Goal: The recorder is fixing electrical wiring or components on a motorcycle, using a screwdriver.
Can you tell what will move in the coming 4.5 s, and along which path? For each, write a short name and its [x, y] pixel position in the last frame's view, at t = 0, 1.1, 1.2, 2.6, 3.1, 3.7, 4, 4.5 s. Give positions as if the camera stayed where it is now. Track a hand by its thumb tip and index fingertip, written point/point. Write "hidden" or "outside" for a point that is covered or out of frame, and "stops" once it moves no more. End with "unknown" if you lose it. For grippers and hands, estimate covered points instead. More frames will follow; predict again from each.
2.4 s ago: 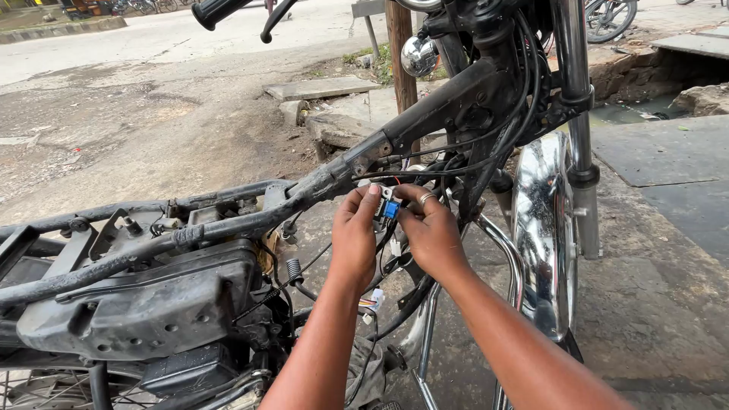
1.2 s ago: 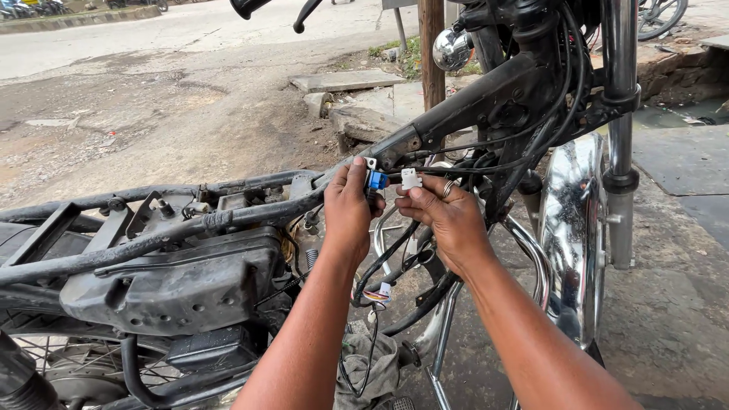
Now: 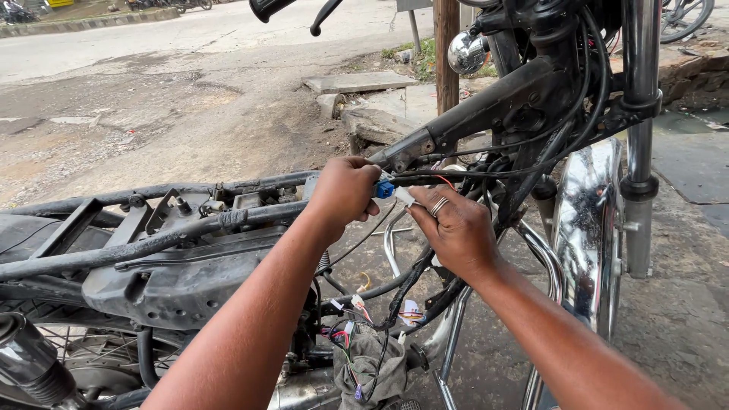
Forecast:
silver finned regulator rectifier with blue socket: [380, 184] [386, 182] [387, 183] [390, 177] [409, 172] [411, 183] [408, 190] [416, 177]
wiring harness with white plug: [403, 196] [398, 196] [398, 196] hidden hidden hidden [417, 209] [426, 200]
left hand: [376, 172]/[383, 174] [380, 168]/[383, 176] [380, 169]/[384, 177] [386, 167]/[387, 169] [421, 183]/[393, 113] [422, 184]/[388, 123] [380, 197]/[389, 185] [411, 194]/[398, 169]
right hand: [411, 210]/[411, 191] [405, 209]/[405, 198] [406, 209]/[405, 198] [408, 201]/[412, 202] [406, 212]/[409, 145] [419, 214]/[419, 162] [415, 218]/[404, 165] [429, 213]/[414, 191]

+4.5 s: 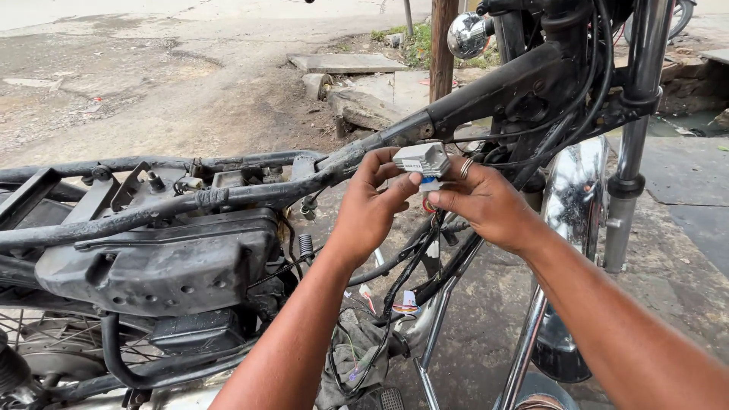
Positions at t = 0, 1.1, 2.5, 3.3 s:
silver finned regulator rectifier with blue socket: [421, 161] [397, 151] [418, 141] [416, 140]
wiring harness with white plug: [429, 186] [411, 168] [426, 166] [421, 166]
left hand: [416, 178]/[401, 152] [384, 145]/[397, 139] [421, 146]/[394, 120] [413, 143]/[391, 119]
right hand: [432, 199]/[418, 175] [408, 178]/[421, 159] [412, 172]/[429, 164] [408, 170]/[426, 164]

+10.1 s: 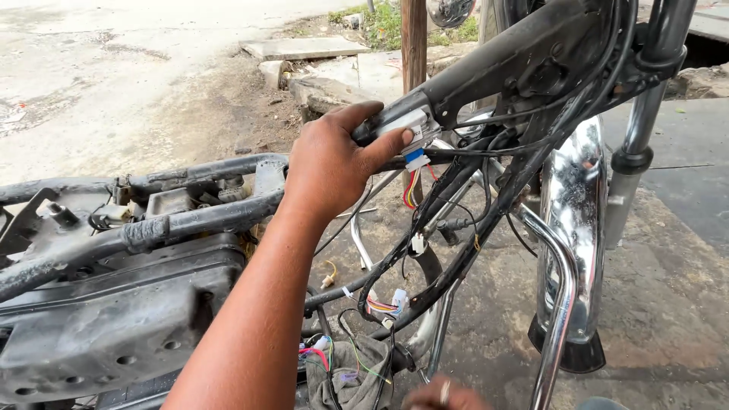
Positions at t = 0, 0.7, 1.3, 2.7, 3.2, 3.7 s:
small metal bolt: hidden [436, 128] [426, 119] [422, 118] stops
right hand: [425, 386]/[417, 382] [447, 128]/[450, 119] [435, 111]/[433, 110] [427, 112]/[433, 114] [423, 112]/[431, 114] [425, 107]/[430, 108]

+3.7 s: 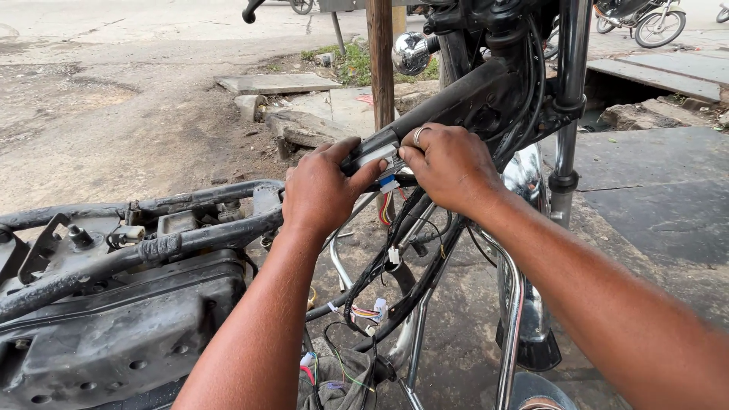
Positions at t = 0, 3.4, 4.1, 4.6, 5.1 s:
silver finned regulator rectifier with blue socket: [380, 161] [397, 156] [378, 165] stops
left hand: [383, 165]/[353, 143] [399, 161]/[372, 146] [379, 168]/[354, 145] stops
right hand: [403, 145]/[406, 146] [423, 142]/[423, 133] [406, 154]/[411, 146] [404, 154]/[410, 157] [404, 159]/[403, 148]

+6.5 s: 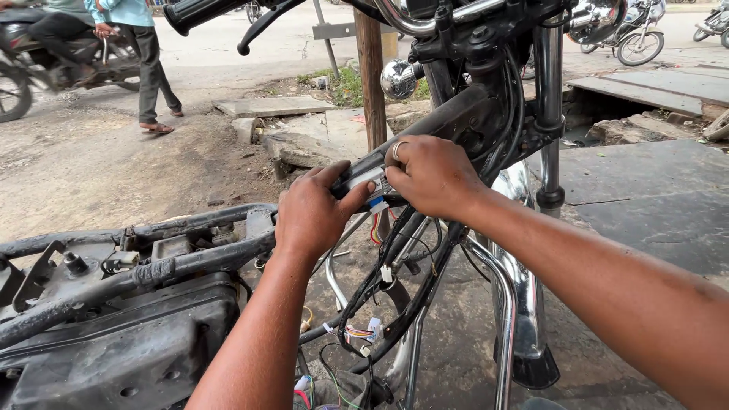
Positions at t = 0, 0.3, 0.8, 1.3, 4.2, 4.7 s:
left hand: [372, 189]/[345, 166] [373, 189]/[345, 167] [372, 188]/[345, 166] [356, 189]/[337, 174] unknown
right hand: [389, 169]/[395, 170] [405, 174]/[409, 168] [363, 199]/[391, 165] [362, 208]/[385, 172] unknown

